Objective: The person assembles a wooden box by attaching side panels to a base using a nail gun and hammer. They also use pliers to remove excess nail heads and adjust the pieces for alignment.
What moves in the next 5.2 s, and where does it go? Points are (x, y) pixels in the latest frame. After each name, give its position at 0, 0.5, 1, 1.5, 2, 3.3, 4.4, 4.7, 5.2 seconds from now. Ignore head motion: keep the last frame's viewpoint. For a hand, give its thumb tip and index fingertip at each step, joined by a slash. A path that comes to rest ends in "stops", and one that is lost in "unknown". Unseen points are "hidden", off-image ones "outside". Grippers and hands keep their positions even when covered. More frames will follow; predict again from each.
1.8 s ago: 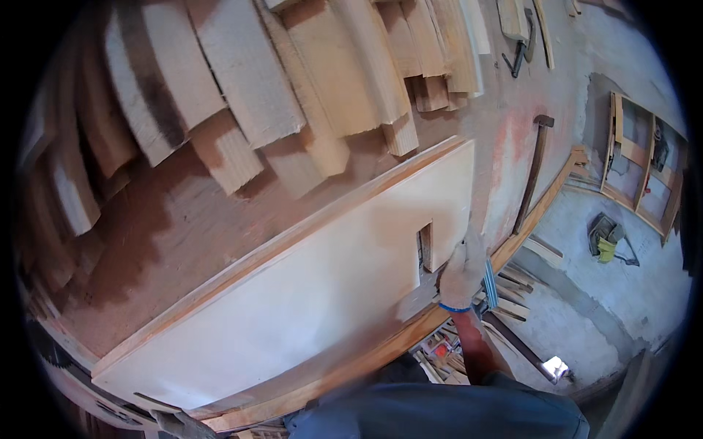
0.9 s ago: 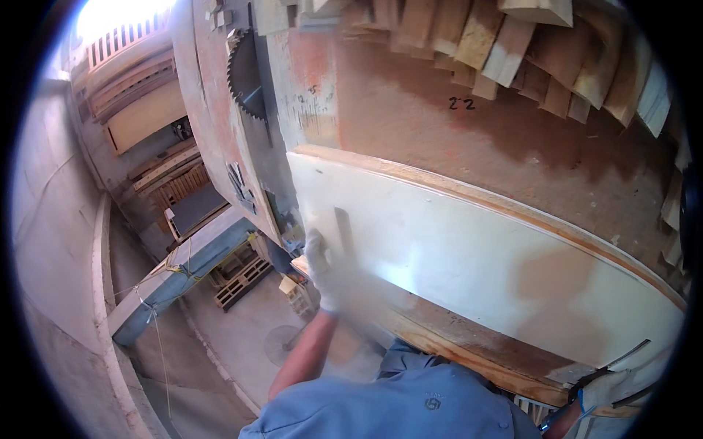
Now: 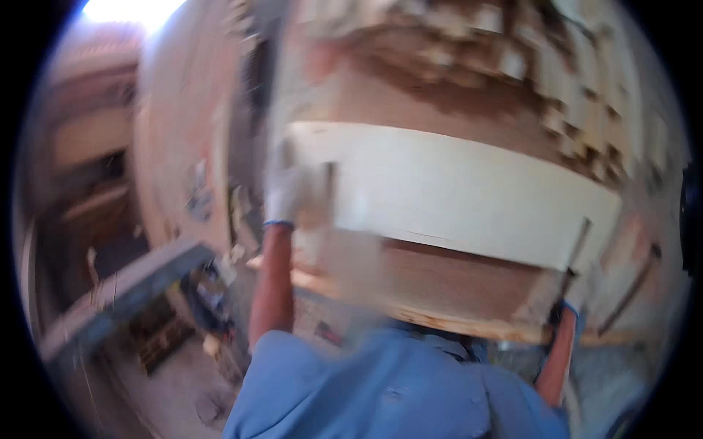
curved slotted plywood panel: (456, 192) (471, 201) (477, 200) (469, 207) (443, 194) (448, 207) (490, 226) stops
gray pneumatic nail gun: (567, 336) (567, 336) (567, 336) (567, 336) (567, 336) (567, 336) (576, 334) (621, 308) (621, 262)
left hand: (294, 171)/(282, 142) (260, 182)/(259, 153) (260, 180)/(259, 154) (275, 186)/(280, 161) (293, 188)/(282, 156) (541, 229)/(552, 198) (529, 226)/(541, 196) (523, 223)/(537, 195) (525, 229)/(540, 200)
right hand: (584, 269)/(588, 263) (573, 250)/(572, 246) (578, 255)/(579, 247) (573, 255)/(575, 249) (601, 253)/(600, 251) (587, 250)/(586, 246) (564, 340)/(576, 329) (614, 313)/(610, 311) (611, 269)/(605, 269)

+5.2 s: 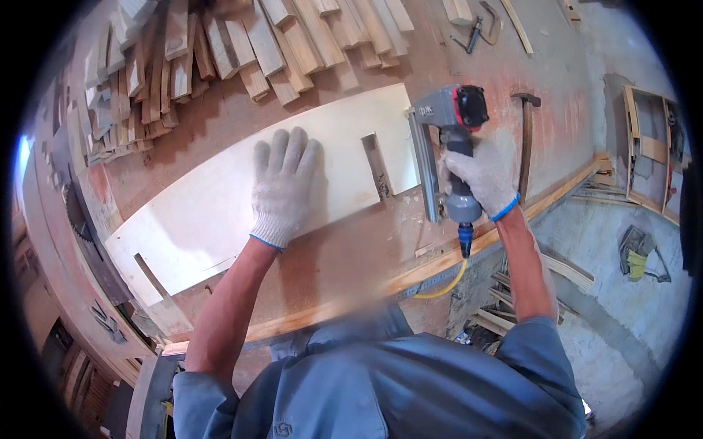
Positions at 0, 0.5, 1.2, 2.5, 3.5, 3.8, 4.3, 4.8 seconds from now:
curved slotted plywood panel: (264, 192) (267, 192) (268, 190) (279, 187) (269, 189) (264, 193) (256, 189) (262, 190)
gray pneumatic nail gun: (453, 145) (455, 141) (455, 172) (440, 224) (419, 138) (412, 134) (404, 176) (425, 223)
right hand: (445, 159)/(441, 162) (444, 147)/(439, 153) (453, 176)/(441, 170) (431, 238)/(425, 227) (407, 154)/(406, 160) (400, 149)/(401, 153) (392, 190)/(389, 187) (414, 240)/(409, 226)

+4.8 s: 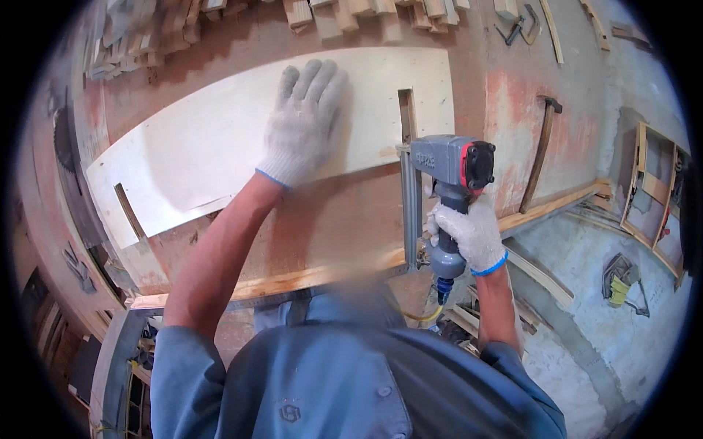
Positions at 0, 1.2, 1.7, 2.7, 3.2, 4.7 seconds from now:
curved slotted plywood panel: (275, 130) (245, 127) (230, 134) (232, 127) (294, 145) (295, 151)
gray pneumatic nail gun: (448, 192) (360, 218) (287, 245) (186, 250) (203, 211) (469, 113)
left hand: (333, 108)/(341, 72) (154, 147)/(144, 118) (125, 162)/(115, 142) (111, 161)/(102, 147) (169, 177)/(147, 159) (159, 184)/(142, 165)
right hand: (435, 208)/(429, 193) (345, 235)/(351, 223) (272, 264)/(278, 245) (187, 272)/(191, 259) (200, 236)/(207, 213) (469, 103)/(463, 113)

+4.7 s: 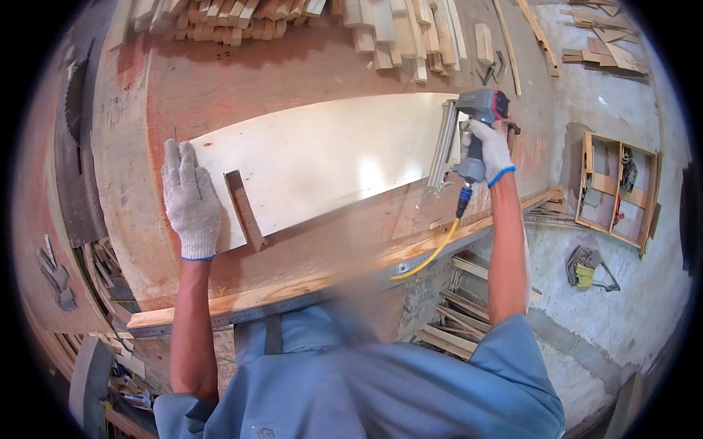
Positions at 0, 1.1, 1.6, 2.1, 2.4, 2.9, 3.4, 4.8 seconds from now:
curved slotted plywood panel: (346, 154) (329, 156) (330, 155) (348, 132) stops
gray pneumatic nail gun: (472, 132) (457, 123) (449, 147) (306, 254) (308, 306) (275, 296) (257, 334) (333, 259)
strip of nails: hidden hidden hidden hidden (50, 260) (50, 260) (53, 235) (155, 240)
left hand: (198, 170)/(186, 142) (198, 170)/(187, 141) (203, 169)/(190, 142) (314, 318)/(316, 289) (352, 364)/(342, 307) (271, 364)/(271, 322) (57, 238)/(58, 238) (152, 249)/(157, 217)
right hand: (473, 125)/(467, 132) (456, 118)/(450, 121) (453, 144)/(439, 142) (336, 280)/(293, 256) (336, 311)/(300, 291) (308, 320)/(252, 270) (270, 362)/(245, 305) (358, 288)/(311, 251)

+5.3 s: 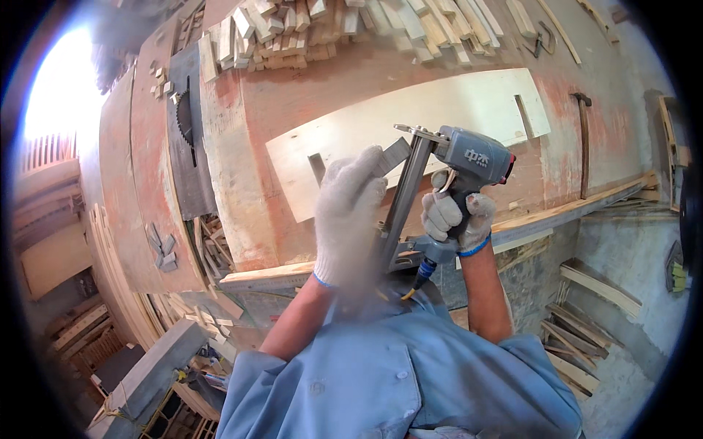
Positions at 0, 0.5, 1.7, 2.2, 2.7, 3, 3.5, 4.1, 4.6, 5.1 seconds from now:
curved slotted plywood panel: (417, 121) (417, 121) (417, 121) (417, 121) (414, 134) (412, 136) (409, 135) (393, 141) (377, 142) (355, 146)
gray pneumatic nail gun: (456, 178) (475, 178) (480, 178) (500, 177) (522, 117) (513, 95) (486, 93) (411, 110) (368, 126) (323, 143)
strip of nails: (394, 155) (436, 147) hidden hidden hidden hidden hidden hidden hidden hidden
left hand: (376, 184)/(372, 154) (406, 177)/(402, 146) (435, 181)/(433, 154) (381, 211)/(406, 210) (299, 155)/(290, 136) (302, 155)/(293, 136) (304, 157)/(295, 137) (302, 156)/(287, 136) (303, 157)/(287, 139) (312, 207)/(307, 186)
right hand: (478, 201)/(439, 183) (490, 198)/(458, 177) (497, 197)/(468, 178) (509, 189)/(480, 165) (517, 125)/(508, 121) (510, 92)/(511, 99) (477, 99)/(481, 109) (401, 122)/(408, 130) (360, 136)/(367, 141) (316, 155)/(329, 160)

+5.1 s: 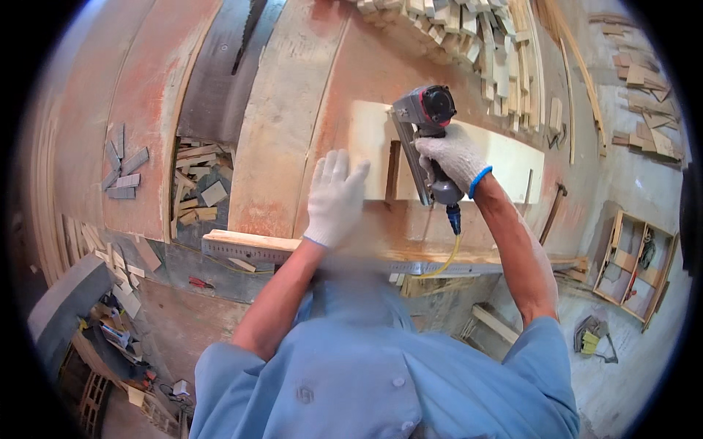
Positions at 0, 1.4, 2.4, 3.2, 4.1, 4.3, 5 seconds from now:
gray pneumatic nail gun: (428, 137) (410, 190) (433, 189) (431, 204) (457, 213) (464, 242) (467, 251)
left hand: (356, 185)/(365, 162) (293, 203)/(289, 188) (291, 203)/(288, 190) (286, 203)/(285, 190) (282, 198)/(276, 183) (343, 183)/(328, 151) (365, 179)/(344, 146)
right hand: (419, 144)/(420, 153) (397, 213)/(397, 215) (420, 201)/(423, 205) (428, 220)/(429, 217) (463, 233)/(465, 228) (486, 252)/(489, 244) (527, 185)/(527, 186)

